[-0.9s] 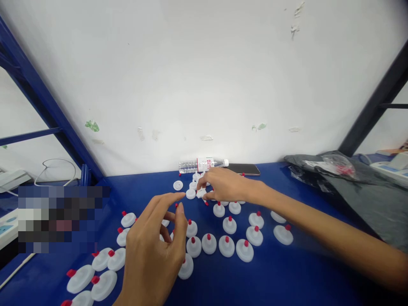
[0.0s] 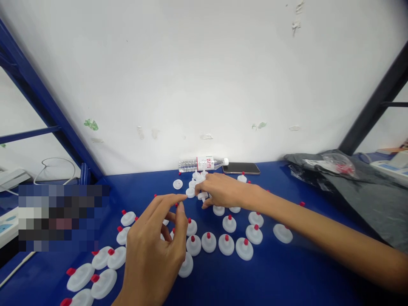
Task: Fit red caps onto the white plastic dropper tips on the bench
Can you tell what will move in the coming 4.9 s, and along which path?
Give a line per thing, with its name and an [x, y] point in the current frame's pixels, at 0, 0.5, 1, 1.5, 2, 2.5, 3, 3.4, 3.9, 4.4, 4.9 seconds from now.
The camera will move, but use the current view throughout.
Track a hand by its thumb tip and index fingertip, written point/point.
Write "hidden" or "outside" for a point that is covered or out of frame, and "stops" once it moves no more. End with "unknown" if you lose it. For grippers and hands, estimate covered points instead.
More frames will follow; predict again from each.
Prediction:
white plastic dropper tip: [203, 196] [203, 198] hidden hidden hidden [201, 204] [202, 208] [204, 208] [206, 209] [206, 209] [203, 211]
small red cap: hidden hidden hidden hidden [196, 209] [199, 206] [203, 204] stops
right hand: [204, 207]/[198, 196] [201, 207]/[198, 197] [201, 204]/[200, 198] [199, 204]/[197, 196] [197, 205]/[200, 204] [201, 207]/[197, 209] [205, 211]/[198, 207] [198, 210]/[195, 209] [201, 194]/[191, 199] [209, 199]/[199, 204] [206, 207]/[201, 208]

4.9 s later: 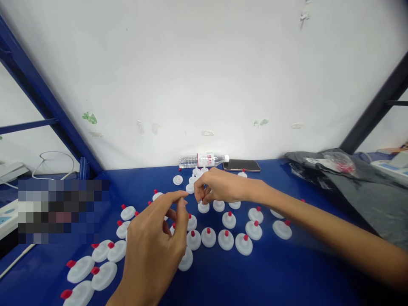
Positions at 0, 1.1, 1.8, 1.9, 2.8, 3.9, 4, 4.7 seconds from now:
white plastic dropper tip: hidden [200, 182] [182, 195] [181, 196] [185, 197] [189, 189] [191, 198] [193, 205]
small red cap: hidden hidden hidden hidden hidden [188, 179] [190, 190] [190, 198]
left hand: [183, 204]/[187, 198] [183, 203]/[188, 197] [189, 201]/[182, 184] [188, 201]/[182, 186] [189, 202]/[184, 190] [181, 194]/[170, 176] [176, 196]/[174, 179] [176, 198]/[179, 184]
right hand: [206, 203]/[201, 204] [203, 184]/[207, 181] [199, 170]/[198, 176] [204, 171]/[202, 175] [211, 182]/[209, 186] [187, 184]/[183, 182] [190, 193]/[186, 193] [209, 172]/[204, 174]

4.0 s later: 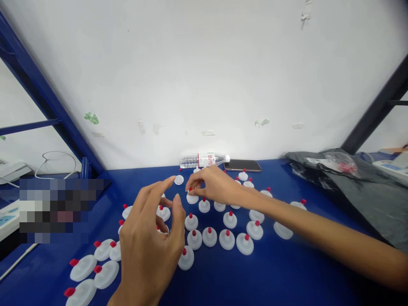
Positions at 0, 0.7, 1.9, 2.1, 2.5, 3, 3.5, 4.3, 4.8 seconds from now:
white plastic dropper tip: hidden [208, 175] [183, 197] [183, 198] [184, 198] [184, 199] [186, 199] [206, 190] [205, 190]
small red cap: hidden hidden hidden hidden hidden hidden [195, 175] [206, 184] [205, 184]
left hand: [177, 196]/[176, 178] [177, 197]/[180, 184] [191, 200]/[182, 189] [191, 200]/[182, 189] [192, 201]/[183, 190] [192, 201]/[183, 191] [192, 202]/[185, 192] [182, 198]/[182, 185] [180, 198]/[182, 186]
right hand: [191, 193]/[188, 193] [210, 171]/[205, 174] [205, 180]/[197, 185] [206, 182]/[199, 186] [206, 184]/[197, 187] [208, 185]/[207, 188] [195, 184]/[189, 178] [204, 187]/[202, 186] [209, 165]/[206, 165]

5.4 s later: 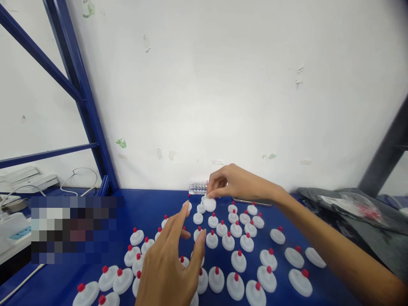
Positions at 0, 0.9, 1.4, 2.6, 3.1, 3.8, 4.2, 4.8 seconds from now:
white plastic dropper tip: [209, 204] [196, 227] [196, 227] [193, 225] [218, 201] [222, 214] stops
small red cap: hidden hidden hidden [203, 214] [218, 195] [222, 207] stops
white plastic dropper tip: hidden [211, 206] [211, 206] [211, 206] [211, 206] [211, 206] [213, 202] [197, 226]
left hand: [199, 231]/[190, 207] [202, 231]/[196, 220] [203, 231]/[196, 220] [200, 227]/[196, 214] [196, 225]/[194, 209] [198, 227]/[198, 218] [201, 228]/[194, 212] [205, 231]/[197, 220]
right hand: [208, 199]/[211, 199] [218, 206]/[214, 204] [223, 206]/[221, 204] [202, 214]/[197, 221] [216, 195]/[217, 202] [211, 195]/[214, 197] [211, 197]/[212, 198] [217, 193]/[213, 196]

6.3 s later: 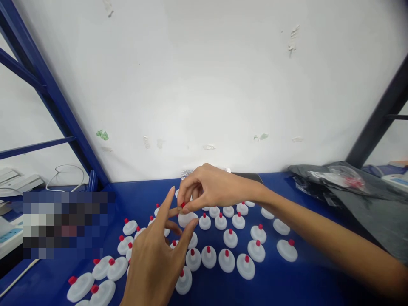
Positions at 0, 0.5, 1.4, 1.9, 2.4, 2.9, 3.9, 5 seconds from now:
white plastic dropper tip: [187, 219] [207, 232] stops
small red cap: [184, 206] [192, 213] [205, 224] stops
white plastic dropper tip: [198, 185] [198, 185] [202, 187] [179, 211] [177, 211] [176, 212] [175, 212] [181, 231]
small red cap: hidden hidden hidden hidden hidden hidden [169, 192] [178, 222]
left hand: [192, 217]/[172, 188] [177, 212]/[172, 196] [175, 214]/[178, 202] [186, 215]/[177, 194] [186, 216]/[179, 198] [186, 214]/[179, 198] [185, 215]/[175, 194] [144, 224]/[148, 195]
right hand: [185, 214]/[183, 210] [207, 226]/[205, 229] [205, 184]/[199, 185] [185, 201]/[181, 200] [211, 185]/[203, 187] [211, 182]/[203, 184] [183, 200]/[176, 192] [180, 232]/[179, 229]

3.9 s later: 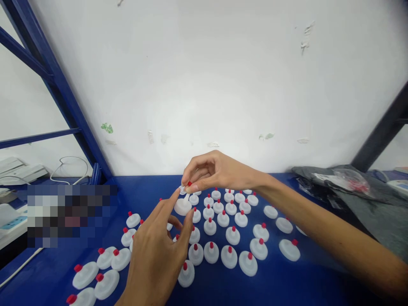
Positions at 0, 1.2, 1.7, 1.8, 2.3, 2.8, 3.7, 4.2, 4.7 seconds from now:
white plastic dropper tip: [183, 206] [186, 225] stops
small red cap: [189, 184] [184, 217] stops
white plastic dropper tip: [194, 200] [194, 200] [194, 200] [195, 200] [167, 205] [121, 201] [144, 214] [175, 212] [168, 215]
small red cap: hidden hidden [178, 210] [178, 210] hidden hidden [155, 198] [177, 204] [169, 207]
left hand: [190, 210]/[180, 189] [153, 216]/[156, 188] [154, 212]/[164, 191] [159, 210]/[167, 191] [179, 205]/[171, 187] [150, 199]/[138, 180] [177, 205]/[171, 190] [145, 200]/[142, 187] [144, 202]/[149, 190]
right hand: [191, 195]/[184, 187] [184, 226]/[182, 224] [196, 197]/[190, 197] [196, 197]/[193, 198] [181, 191]/[176, 195] [181, 212]/[179, 210] [168, 201]/[168, 196] [181, 209]/[181, 207] [192, 187]/[193, 188]

